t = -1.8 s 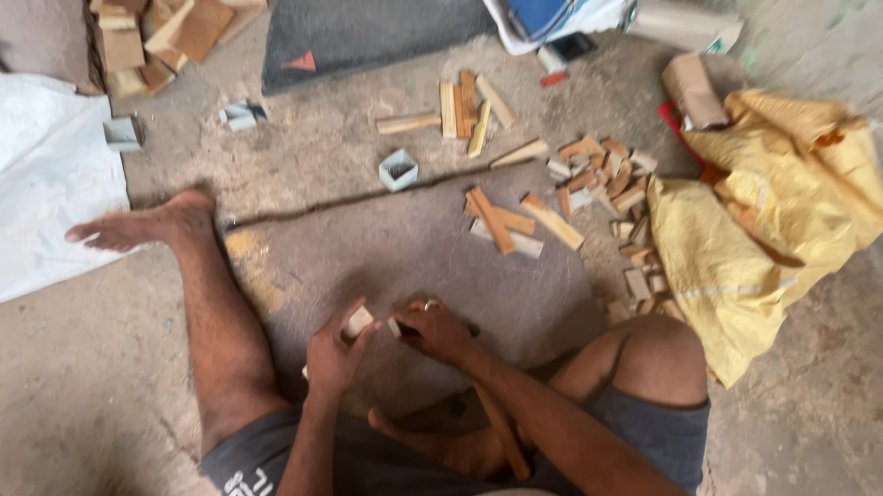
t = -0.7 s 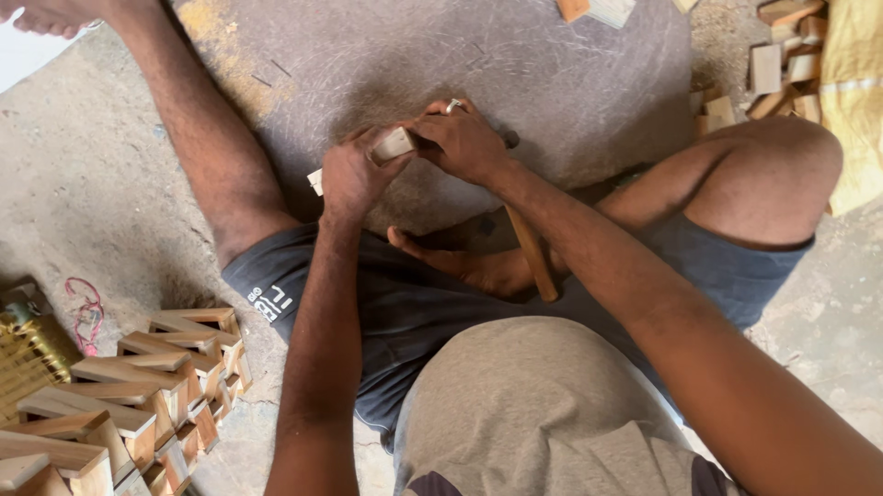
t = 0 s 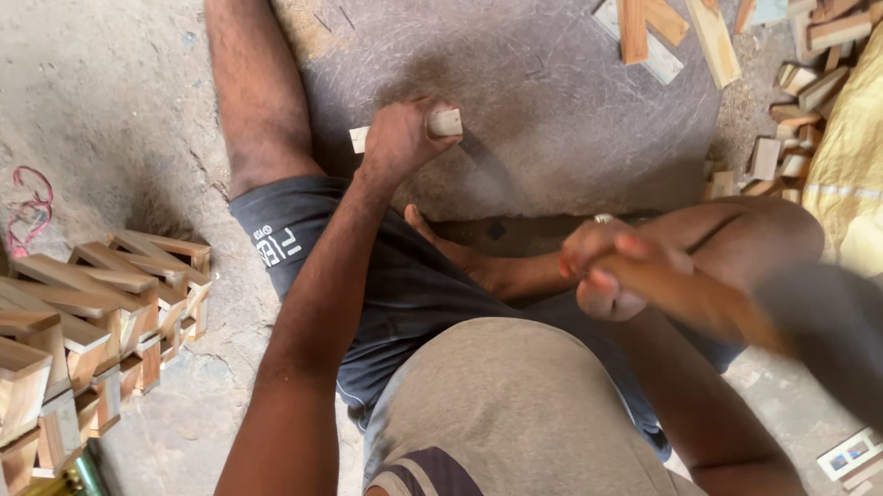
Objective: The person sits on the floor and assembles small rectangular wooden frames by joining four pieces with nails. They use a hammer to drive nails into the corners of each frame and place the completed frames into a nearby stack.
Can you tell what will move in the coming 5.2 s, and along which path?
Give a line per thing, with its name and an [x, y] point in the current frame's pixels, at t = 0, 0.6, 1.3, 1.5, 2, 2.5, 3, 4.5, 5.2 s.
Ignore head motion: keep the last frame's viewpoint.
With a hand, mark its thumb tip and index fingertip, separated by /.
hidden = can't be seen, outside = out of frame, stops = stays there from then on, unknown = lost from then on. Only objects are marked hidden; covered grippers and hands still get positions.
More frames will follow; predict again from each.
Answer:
wooden-handled hammer: [731, 310] [547, 235] [547, 235] [547, 235] [547, 235] [547, 235] [547, 235] [519, 157] [546, 175]
long pale wooden slat: [430, 127] [429, 106] [447, 139] [441, 124] [348, 121] [356, 80] [441, 136] stops
short wooden block: [459, 124] [386, 59] [390, 93] [392, 104] [396, 158] [389, 145] hidden hidden hidden
short wooden block: hidden hidden [810, 53] [668, 102] [475, 138] [454, 141] [472, 139] hidden hidden
left hand: [457, 136]/[451, 109] [393, 77]/[375, 101] [449, 147]/[444, 102] [453, 127]/[460, 109] [326, 66]/[330, 42] [372, 66]/[363, 35] [465, 153]/[463, 114] [462, 152]/[451, 71] [466, 159]/[461, 116]
right hand: [590, 277]/[596, 249] [588, 226]/[610, 194] [814, 61]/[796, 45] [699, 99]/[686, 78] [474, 146]/[484, 107] [460, 149]/[449, 120] [465, 148]/[461, 117] [536, 223]/[546, 212] [540, 222]/[551, 226]

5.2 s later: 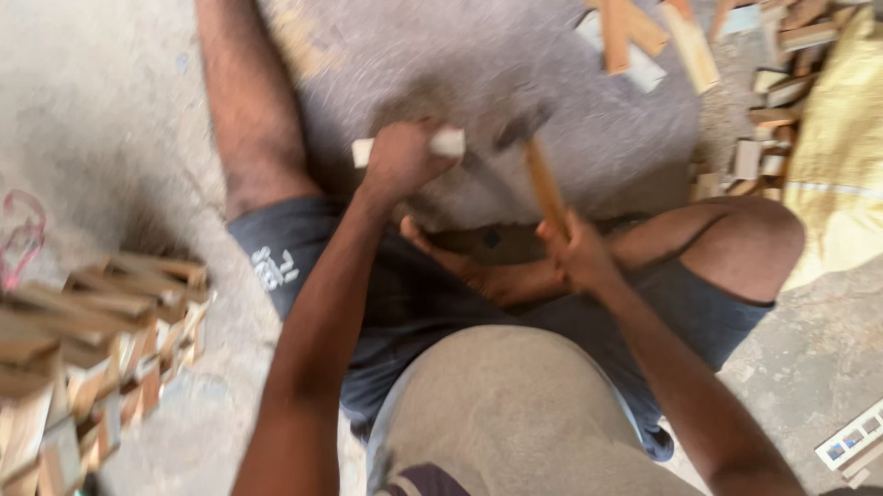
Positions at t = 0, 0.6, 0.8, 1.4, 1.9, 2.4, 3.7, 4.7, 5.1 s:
wooden-handled hammer: [541, 179] [522, 229] [522, 229] [520, 210] [517, 202] [658, 296] [542, 173] [544, 178] [537, 192]
long pale wooden slat: [436, 143] [416, 160] [424, 161] [472, 153] hidden hidden hidden hidden hidden
short wooden block: hidden [465, 159] [473, 162] [488, 147] hidden hidden hidden hidden hidden
long orange-brown wooden slat: [614, 30] [639, 3] [707, 95] [457, 124] [450, 146] [457, 144] [452, 128] [379, 136] [420, 138]
left hand: [461, 167]/[454, 125] [372, 177]/[381, 148] [363, 160]/[379, 139] [488, 138]/[473, 98] [471, 162]/[470, 128] [477, 165]/[483, 105] [473, 142]/[470, 112] [467, 146]/[466, 70] [467, 149]/[476, 135]
right hand: [537, 226]/[548, 229] [653, 57]/[646, 49] [679, 138]/[671, 131] [517, 215]/[516, 201] [514, 211]/[534, 185] [597, 267]/[593, 235] [550, 199]/[543, 195] [578, 216]/[588, 174] [532, 239]/[542, 233]

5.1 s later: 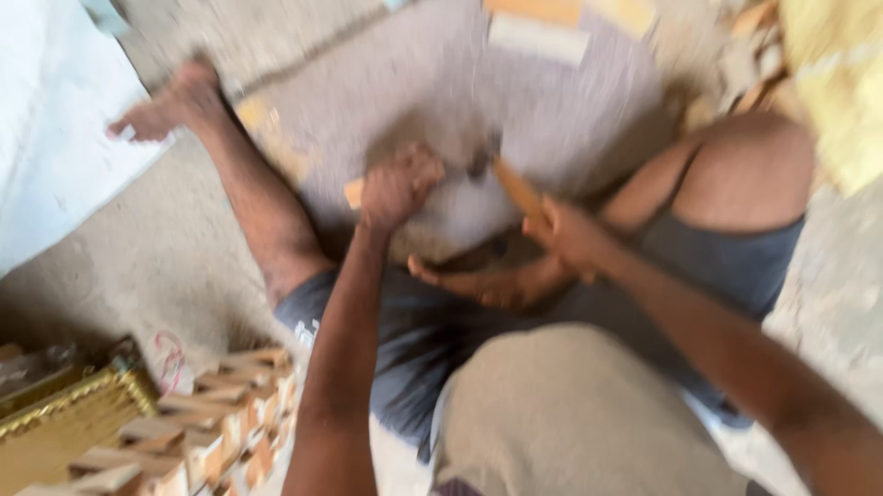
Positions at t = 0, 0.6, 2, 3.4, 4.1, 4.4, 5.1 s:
long orange-brown wooden slat: [393, 182] [377, 235] hidden hidden hidden hidden hidden
long greyish wooden slat: [538, 39] [538, 39] [538, 39] [497, 53] [337, 166] [332, 156] [342, 152]
short wooden block: hidden hidden hidden hidden hidden [653, 2] [416, 131]
left hand: [433, 176]/[437, 163] [333, 254]/[287, 240] [381, 207]/[377, 184] [400, 162]/[373, 126] [298, 138]/[324, 121] [297, 140]/[326, 105] [299, 131]/[326, 110]
right hand: [516, 236]/[532, 226] [437, 277]/[419, 217] [504, 279]/[503, 272] [527, 59]/[533, 29] [749, 14]/outside outside/[644, 6] [407, 140]/[407, 126]

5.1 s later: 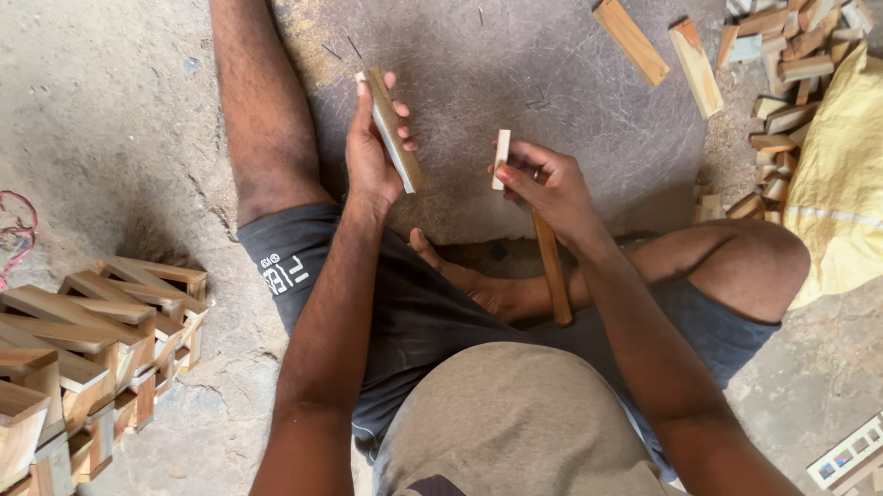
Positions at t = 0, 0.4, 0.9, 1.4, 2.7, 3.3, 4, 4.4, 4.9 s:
long greyish wooden slat: [390, 131] [412, 86] [438, 152] [443, 150] [409, 154] [448, 154] [364, 113] [405, 130] [415, 141]
short wooden block: [501, 158] [472, 147] [466, 154] [469, 148] [363, 119] [383, 135] [412, 156] hidden hidden
short wooden block: hidden hidden hidden hidden hidden [803, 115] [462, 176] [438, 147] [445, 144]
left hand: [358, 88]/[393, 77] [418, 98]/[409, 60] [465, 166]/[463, 127] [464, 162]/[463, 130] [364, 141]/[349, 141] [438, 143]/[436, 106] [337, 72]/[342, 40] [435, 143]/[429, 101] [444, 155]/[443, 121]
right hand: [493, 167]/[488, 145] [473, 165]/[475, 129] [458, 162]/[460, 127] [476, 180]/[483, 135] [662, 166]/[661, 157] [836, 112]/[815, 94] [476, 182]/[470, 167] [445, 163]/[439, 135] [445, 159]/[448, 130]

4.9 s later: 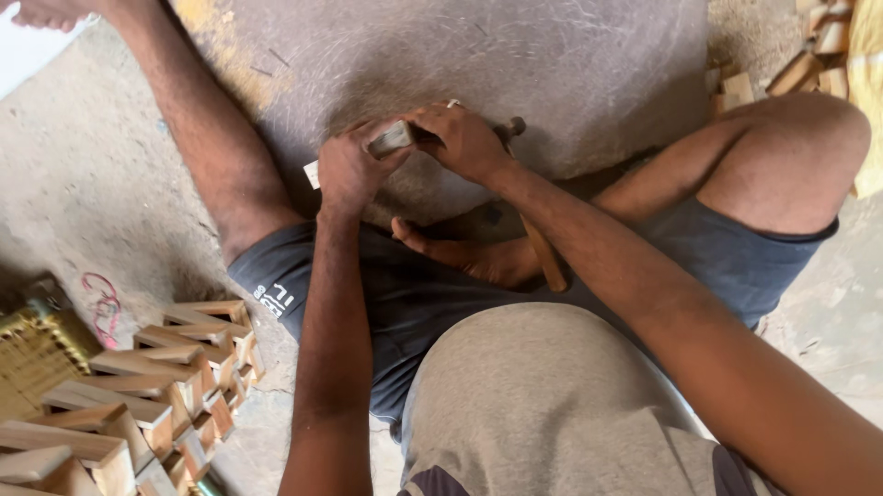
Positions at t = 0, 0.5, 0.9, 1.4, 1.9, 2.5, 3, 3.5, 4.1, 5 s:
wooden-handled hammer: [535, 234] [520, 198] [601, 243] [506, 219] [467, 216] [467, 216] [537, 224] [555, 180] [515, 171] [540, 132]
long greyish wooden slat: [379, 143] [377, 147] [384, 146] [398, 144] [387, 150] [378, 163] hidden hidden hidden hidden
short wooden block: hidden hidden hidden [353, 171] [337, 164] [332, 179] hidden hidden hidden hidden
short wooden block: [413, 134] [407, 138] [412, 137] [423, 138] [433, 139] [425, 150] hidden hidden hidden hidden
long orange-brown wooden slat: outside outside outside outside outside [478, 214] [407, 139] [413, 136] [349, 171] [402, 138]
left hand: [410, 150]/[397, 115] [405, 153]/[391, 126] [409, 153]/[392, 122] [403, 166]/[386, 127] [352, 182]/[346, 149] [461, 238]/[480, 197] [442, 153]/[420, 114] [439, 149]/[431, 112] [440, 156]/[416, 119] [421, 157]/[401, 101]
right hand: [413, 153]/[405, 122] [489, 197]/[504, 188] [505, 214]/[510, 209] [520, 208]/[529, 193] outside [489, 238]/[490, 229] [521, 208]/[524, 176] [511, 208]/[524, 204] [513, 199]/[516, 159] [512, 172]/[521, 163]

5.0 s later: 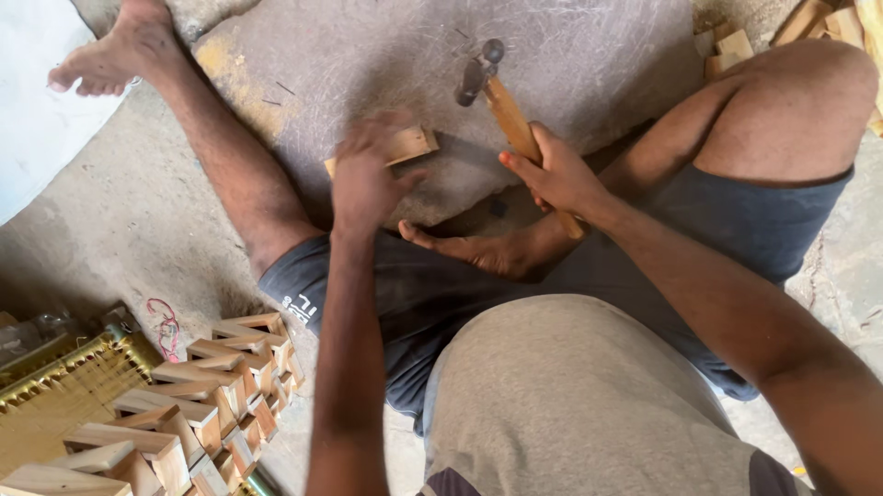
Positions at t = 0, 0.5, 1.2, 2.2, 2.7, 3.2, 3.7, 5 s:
wooden-handled hammer: [513, 127] [505, 131] [489, 174] [533, 198] stops
long orange-brown wooden slat: [396, 147] [409, 136] [412, 132] outside outside outside hidden hidden
long yellowish wooden slat with orange tip: outside outside outside outside outside outside outside [349, 187]
left hand: [418, 163]/[392, 113] [428, 145]/[418, 116] [441, 140]/[427, 101] outside outside [90, 486]/[134, 481] [403, 205]/[401, 184] [298, 169]/[333, 125]
right hand: [505, 168]/[517, 158] [500, 167]/[510, 166] [515, 220]/[496, 172] [526, 175]/[523, 140] [533, 183]/[524, 150] [523, 204]/[513, 176] [649, 35]/[660, 28] outside

